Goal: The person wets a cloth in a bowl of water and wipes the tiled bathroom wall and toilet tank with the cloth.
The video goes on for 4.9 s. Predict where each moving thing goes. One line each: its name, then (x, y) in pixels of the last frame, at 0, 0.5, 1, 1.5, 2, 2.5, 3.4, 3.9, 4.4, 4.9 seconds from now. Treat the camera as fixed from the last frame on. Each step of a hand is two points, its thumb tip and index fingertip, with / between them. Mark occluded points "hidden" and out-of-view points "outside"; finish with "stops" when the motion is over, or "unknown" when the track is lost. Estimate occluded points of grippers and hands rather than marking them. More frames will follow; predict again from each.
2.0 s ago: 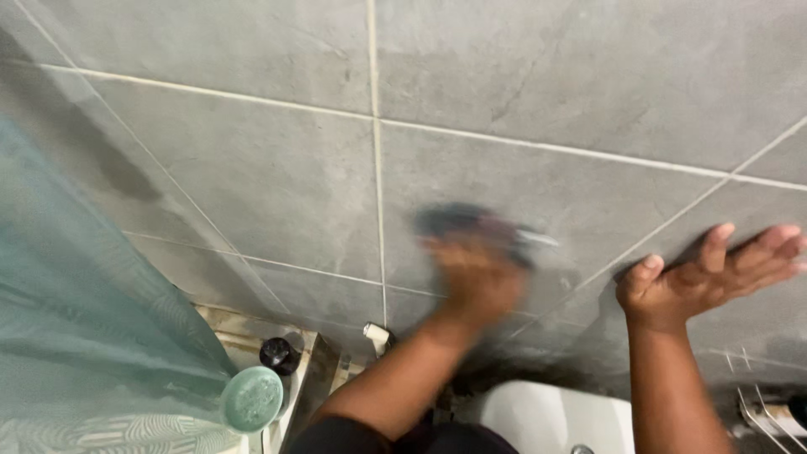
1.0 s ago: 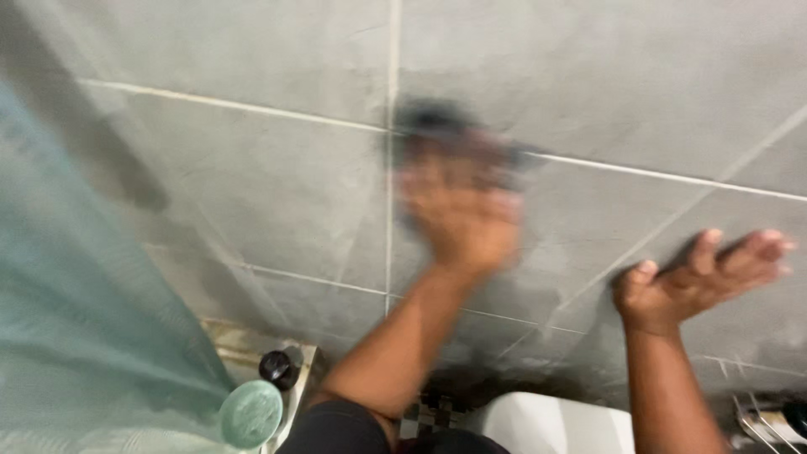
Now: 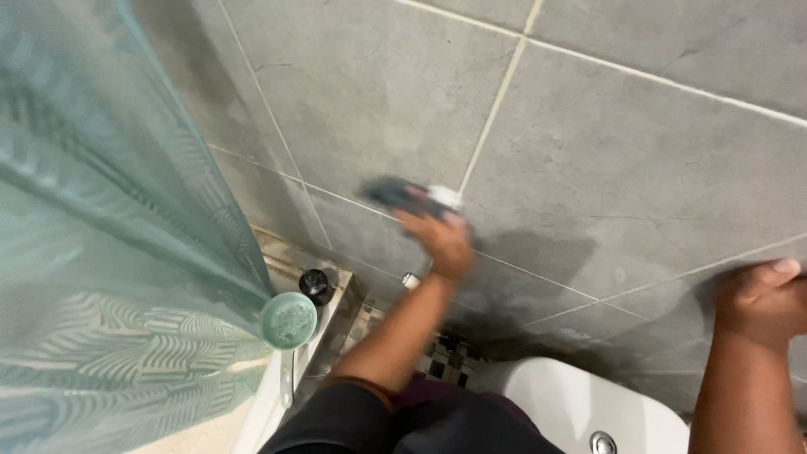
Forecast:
dark gray cloth: (411, 198) (410, 203) (554, 232) (380, 146) (718, 221) (568, 35) (632, 333) outside (505, 260) (388, 233)
left hand: (439, 213)/(403, 196) (444, 220)/(430, 201) (568, 266)/(564, 246) (429, 166)/(371, 123) (698, 257)/(720, 235) (630, 85)/outside (620, 363)/(662, 311) (424, 273)/(427, 221) (289, 301)/(286, 261) (257, 313)/(254, 275)
right hand: (760, 258)/(790, 240) (767, 249)/outside (785, 237)/outside (793, 236)/outside (778, 247)/outside (784, 239)/outside (628, 375)/(661, 325) outside (543, 261)/(525, 239) (403, 241)/(382, 219)

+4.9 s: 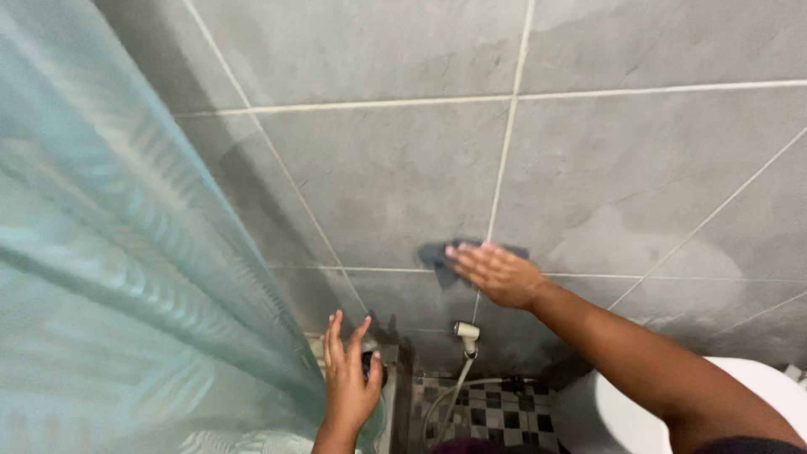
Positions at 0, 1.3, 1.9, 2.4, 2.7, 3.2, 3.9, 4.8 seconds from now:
dark gray cloth: (469, 259) (367, 233) (323, 158) (371, 178) (430, 269) (478, 154) (553, 204) (610, 269)
left hand: (374, 355)/(365, 322) (371, 378)/(366, 347) (374, 382)/(369, 349) (377, 371)/(373, 337) (383, 373)/(382, 339) (393, 364)/(393, 331) (422, 350)/(425, 319) (473, 288)/(474, 240)
right hand: (482, 263)/(463, 248) (376, 252)/(350, 236) (339, 182)/(322, 158) (385, 200)/(368, 193) (434, 283)/(411, 272) (486, 161)/(478, 148) (560, 195)/(560, 181) (625, 277)/(607, 269)

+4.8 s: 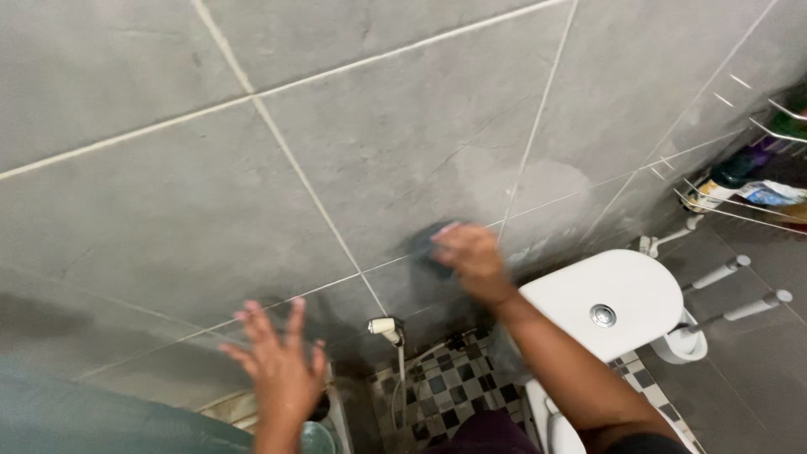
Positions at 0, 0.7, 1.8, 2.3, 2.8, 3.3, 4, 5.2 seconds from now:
dark gray cloth: (441, 250) (473, 222) (350, 255) (210, 221) (152, 324) (465, 183) (219, 317) (217, 320)
left hand: (320, 343)/(291, 298) (307, 312)/(251, 295) (292, 315)/(229, 302) (276, 336)/(226, 322) (278, 348)/(237, 315) (280, 334)/(229, 330) (241, 394)/(168, 393) (265, 418)/(203, 402)
right hand: (456, 251)/(439, 251) (504, 227)/(490, 233) (364, 270)/(353, 273) (187, 263)/(147, 221) (152, 361)/(115, 366) (451, 206)/(498, 188) (250, 330)/(191, 349) (240, 332)/(183, 340)

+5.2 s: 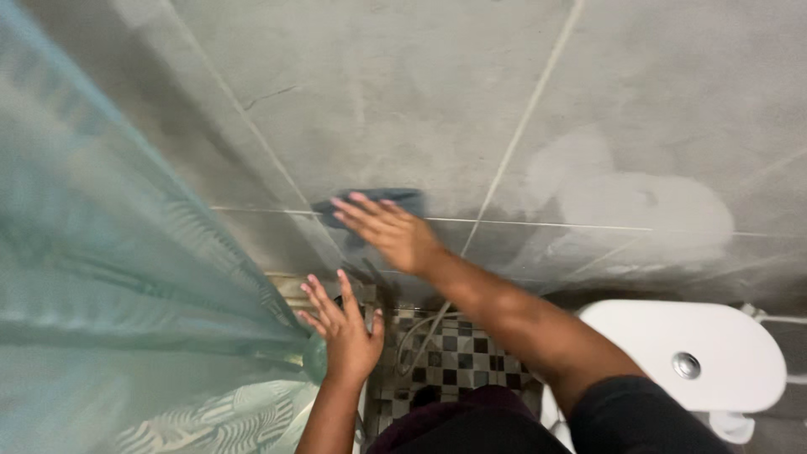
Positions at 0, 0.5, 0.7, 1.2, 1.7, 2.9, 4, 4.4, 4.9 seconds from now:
dark gray cloth: (372, 207) outside (574, 208) (693, 152) (445, 209) (366, 215) (703, 243) outside (635, 268)
left hand: (378, 312)/(338, 272) (389, 302)/(350, 258) (397, 304)/(358, 258) (378, 312)/(342, 267) (371, 314)/(332, 272) (361, 330)/(322, 290) (626, 209)/(700, 207) (617, 208)/(700, 220) (624, 220)/(681, 214)
right hand: (385, 227)/(340, 211) (795, 225)/outside (540, 209)/(574, 209) (640, 209)/(754, 178) (422, 225)/(402, 201) (368, 240)/(345, 227) (679, 230)/(733, 229) outside (621, 262)/(658, 258)

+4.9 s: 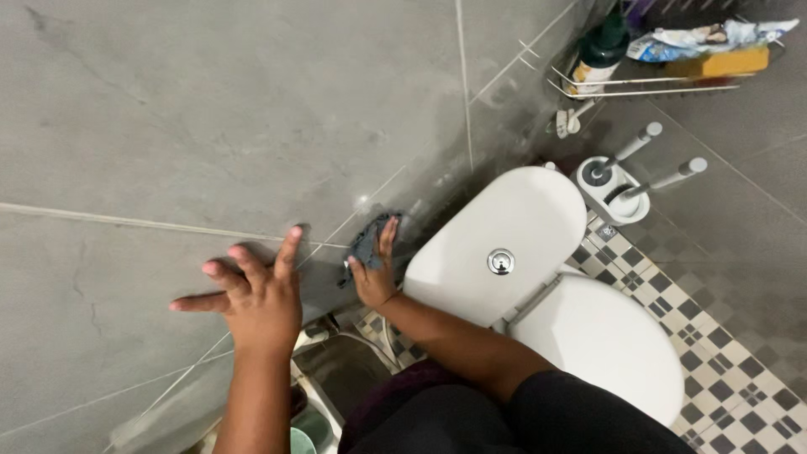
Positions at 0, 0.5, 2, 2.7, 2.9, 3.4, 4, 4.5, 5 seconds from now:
dark gray cloth: (369, 246) (505, 117) (392, 225) (390, 240) (340, 242) (407, 235) (435, 220) (393, 199) (420, 193)
left hand: (283, 261)/(294, 238) (285, 271)/(300, 250) (283, 263)/(295, 245) (252, 272)/(295, 239) (282, 259)/(295, 238) (255, 270)/(302, 237) (249, 270)/(303, 237) (251, 269)/(300, 239) (259, 267)/(306, 245)
right hand: (354, 253)/(380, 220) (499, 116)/(498, 121) (407, 213)/(412, 229) (402, 225)/(405, 239) (335, 253)/(343, 248) (415, 224)/(398, 216) (443, 205)/(442, 204) (377, 208)/(420, 184) (407, 191)/(433, 200)

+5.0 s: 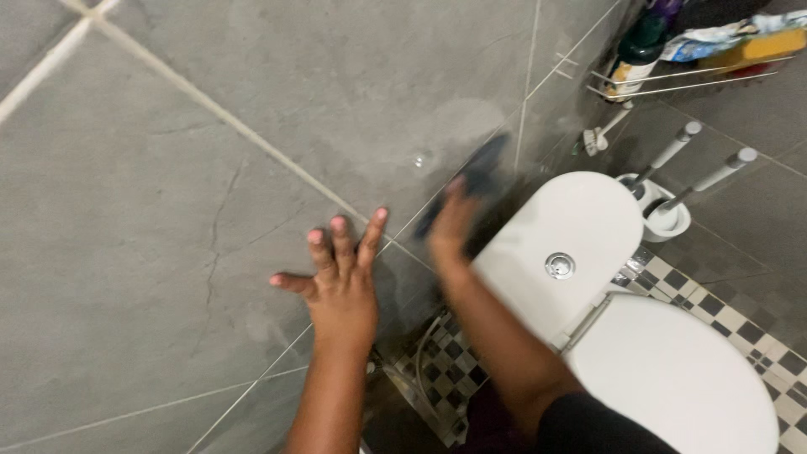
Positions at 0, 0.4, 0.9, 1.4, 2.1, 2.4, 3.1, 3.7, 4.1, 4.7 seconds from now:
dark gray cloth: (467, 183) (530, 100) (447, 215) (550, 120) (525, 160) (552, 130) (412, 236) (369, 273) (548, 81) (454, 175)
left hand: (329, 253)/(382, 218) (322, 255)/(379, 215) (327, 258)/(379, 211) (323, 260)/(378, 218) (333, 270)/(379, 218) (337, 254)/(381, 215) (370, 294)/(363, 250) (329, 338)/(300, 302) (354, 309)/(345, 271) (351, 280)/(338, 250)
right hand: (456, 180)/(478, 191) (525, 92)/(509, 102) (426, 223)/(424, 247) (556, 100)/(535, 104) (524, 143)/(506, 148) (562, 116)/(538, 114) (401, 244)/(398, 251) (355, 284)/(382, 244) (551, 67)/(537, 62) (434, 192)/(441, 195)

